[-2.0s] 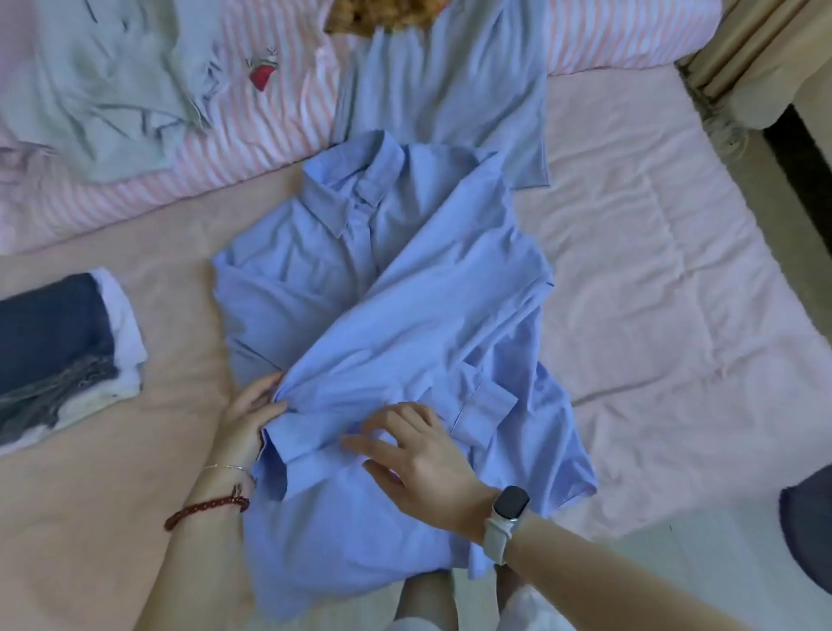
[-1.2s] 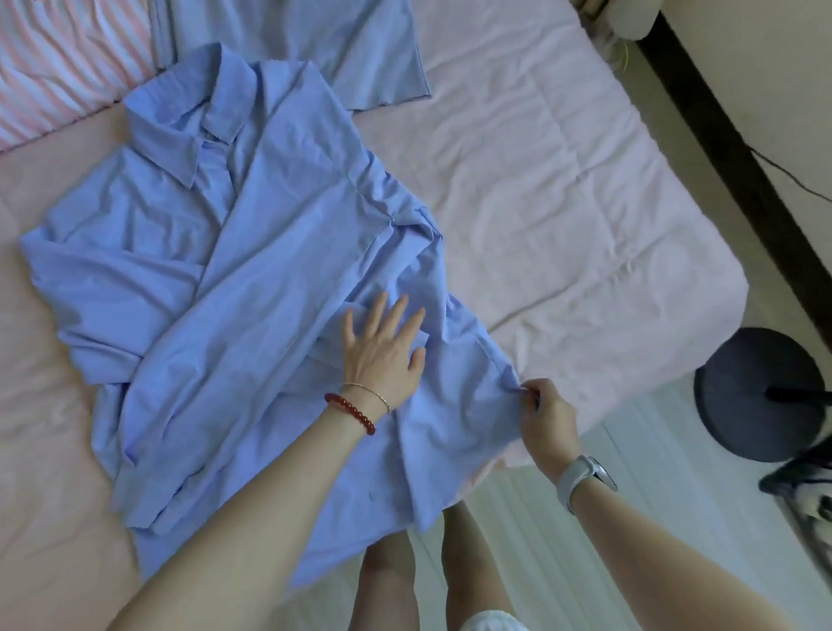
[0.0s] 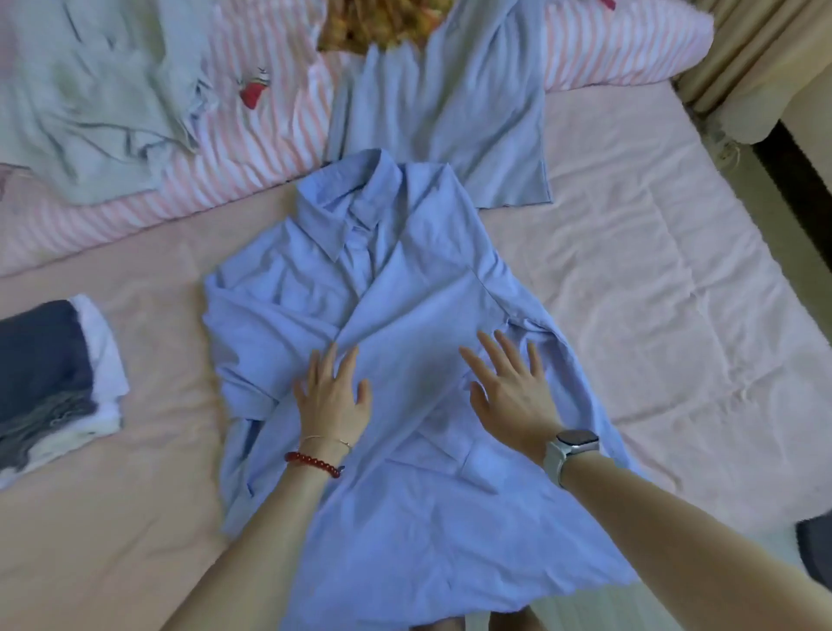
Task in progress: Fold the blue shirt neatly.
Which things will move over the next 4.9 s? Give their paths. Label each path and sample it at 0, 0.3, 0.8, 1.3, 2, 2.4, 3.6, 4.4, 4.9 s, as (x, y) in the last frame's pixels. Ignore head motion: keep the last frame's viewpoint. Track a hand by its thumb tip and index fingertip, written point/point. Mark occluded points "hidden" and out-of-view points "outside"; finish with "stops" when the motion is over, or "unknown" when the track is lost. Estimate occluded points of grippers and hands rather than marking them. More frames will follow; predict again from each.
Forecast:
blue collared shirt: (403, 397) (388, 378) (384, 340) (387, 316) (379, 366) (396, 443) (410, 448) (360, 332) (392, 391)
left hand: (361, 379)/(350, 345) (297, 351)/(287, 328) (295, 245)/(274, 219) (291, 213)/(288, 206) (255, 299)/(252, 302) (304, 494)/(307, 481) (256, 391)/(251, 374) (146, 270)/(135, 265) (228, 536)/(241, 500)
right hand: (479, 390)/(469, 353) (481, 345)/(481, 323) (448, 250)/(440, 220) (459, 185)/(449, 154) (463, 240)/(454, 236) (535, 388)/(508, 377) (512, 306)/(508, 289) (521, 169)/(529, 165) (580, 415)/(567, 398)

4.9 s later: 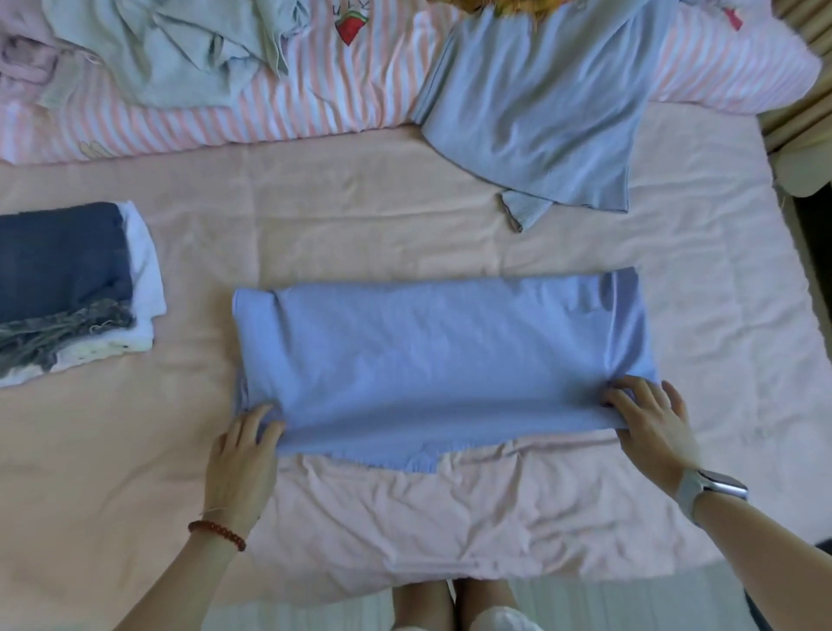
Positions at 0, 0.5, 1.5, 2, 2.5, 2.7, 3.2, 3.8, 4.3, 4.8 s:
blue collared shirt: (442, 364) (443, 377) (431, 369) (367, 365) (358, 372) (357, 375) (362, 379) (361, 376) (357, 387) (8, 284)
left hand: (257, 473)/(275, 441) (336, 332)/(322, 302) (457, 381)/(436, 353) (314, 361)/(341, 356) (274, 365)/(272, 370) (249, 397)/(249, 393) (316, 346)/(303, 309) (257, 359)/(250, 362) (237, 380)/(229, 354) outside
right hand: (620, 423)/(611, 405) (497, 336)/(491, 306) (611, 342)/(616, 339) (400, 337)/(389, 326) (396, 362)/(394, 328) (382, 356)/(377, 312) (354, 350)/(349, 315) (423, 364)/(439, 339) (395, 355)/(405, 328) (12, 225)/outside

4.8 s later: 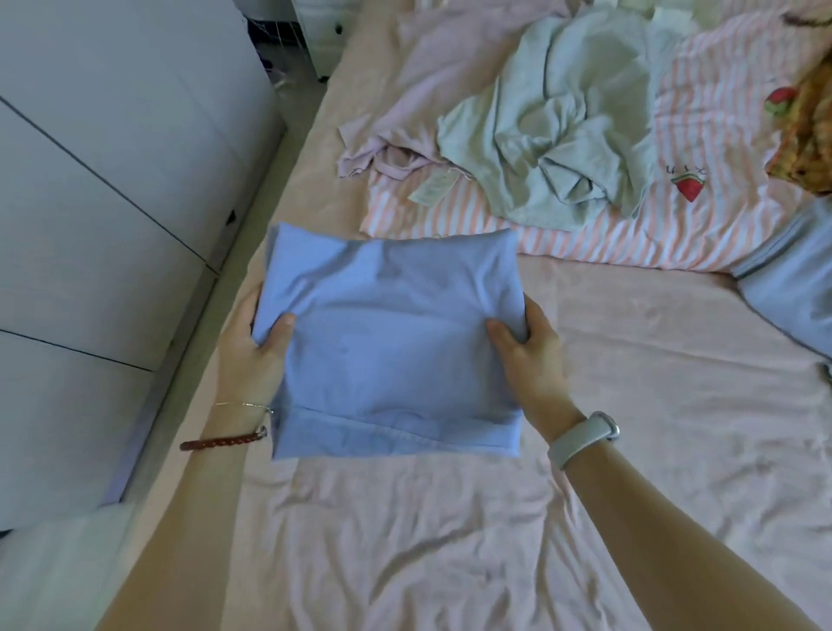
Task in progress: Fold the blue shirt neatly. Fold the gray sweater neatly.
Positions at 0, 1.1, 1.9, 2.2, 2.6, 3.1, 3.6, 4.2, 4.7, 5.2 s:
gray sweater with black lettering: (793, 280) (793, 280) (793, 280) outside outside (793, 440) (756, 530) (785, 592) outside outside
left hand: (286, 309)/(279, 274) (386, 371)/(375, 341) (746, 512)/(703, 446) (739, 507)/(699, 441) (799, 468)/(760, 434) (780, 509)/(776, 494) (731, 564)/(707, 534) outside outside unknown
right hand: (491, 321)/(498, 291) (482, 381)/(479, 353) outside outside outside/(823, 565) outside outside outside outside unknown

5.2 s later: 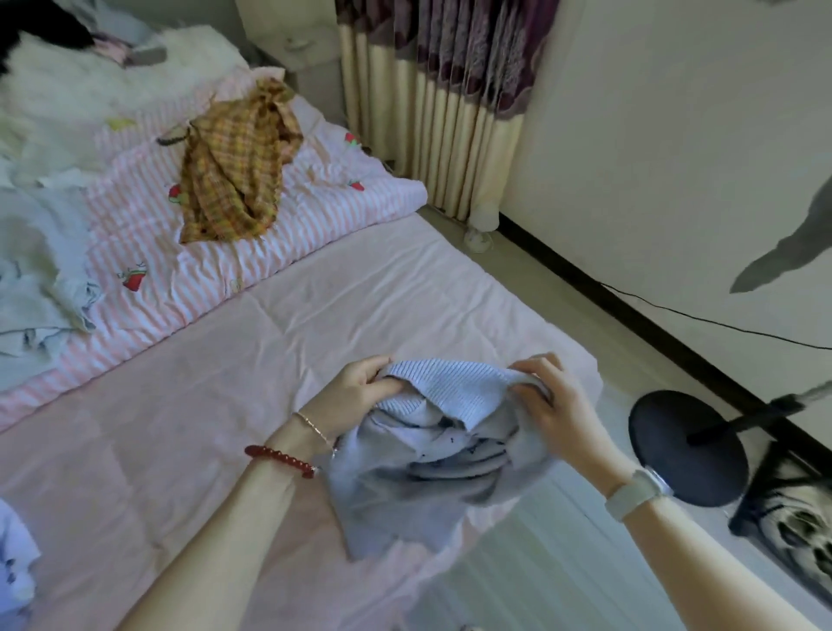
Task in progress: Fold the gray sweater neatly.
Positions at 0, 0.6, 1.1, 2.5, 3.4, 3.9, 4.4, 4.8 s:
gray sweater with black lettering: (435, 449) outside (308, 533) (323, 403) (327, 389) (343, 351) (365, 336) (352, 349)
left hand: (404, 383)/(415, 386) outside (174, 432)/(173, 435) (221, 380)/(215, 391) (377, 396)/(368, 377) (392, 300)/(387, 280) (415, 298)/(412, 302) (416, 318)/(410, 301)
right hand: (518, 385)/(508, 374) (642, 443)/(628, 445) (339, 354)/(352, 366) (364, 315)/(372, 310) (433, 366)/(436, 370) (472, 275)/(475, 257) (497, 304)/(494, 310) (500, 296)/(503, 302)

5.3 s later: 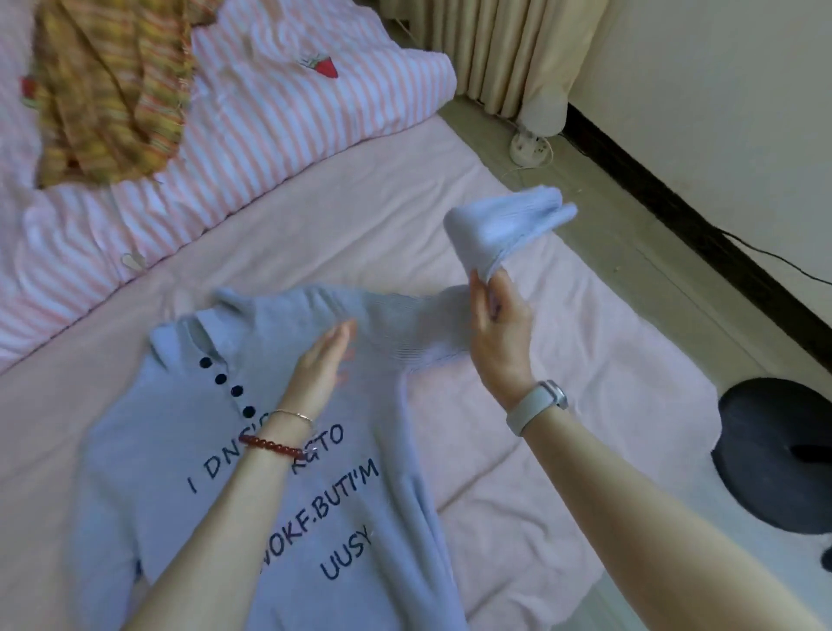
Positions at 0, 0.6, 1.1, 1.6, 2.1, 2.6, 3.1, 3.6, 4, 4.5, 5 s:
gray sweater with black lettering: (266, 468) (274, 511) (287, 511) (296, 499) (304, 497) (245, 550) (165, 612) (235, 558) (270, 527) (284, 523) (305, 499)
left hand: (345, 325)/(358, 318) (247, 573)/(231, 585) outside outside outside outside outside outside/(80, 599) (200, 515)/(213, 509) (189, 482)/(201, 469) (254, 518)/(233, 474)
right hand: (479, 277)/(475, 297) (439, 513)/(443, 491) (481, 520)/(497, 531) (538, 569)/(514, 506) outside/(279, 603) outside outside outside outside (455, 532)/(445, 531) (391, 525)/(383, 484)

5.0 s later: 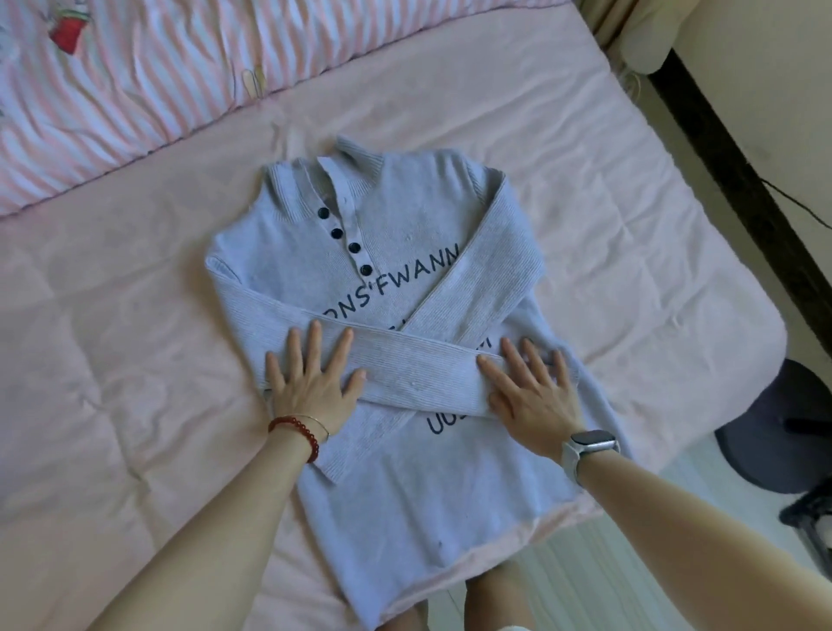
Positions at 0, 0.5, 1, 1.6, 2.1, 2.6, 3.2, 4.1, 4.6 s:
gray sweater with black lettering: (410, 358) (403, 338) (412, 341) (448, 424) (446, 424) (444, 419) (409, 362) (417, 366) (416, 366)
left hand: (359, 367)/(341, 323) (251, 251)/(201, 219) (237, 299)/(229, 295) (341, 504)/(328, 531) (347, 423)/(346, 392) (305, 385)/(278, 383) (271, 494)/(278, 446) (325, 376)/(299, 355) (422, 391)/(398, 365)
right hand: (493, 392)/(483, 359) (446, 168)/(441, 131) (466, 191)/(471, 192) (583, 396)/(585, 396) (507, 366)/(492, 360) (488, 284)/(479, 270) (569, 349)/(545, 323) (539, 298)/(559, 261) (527, 314)/(531, 297)

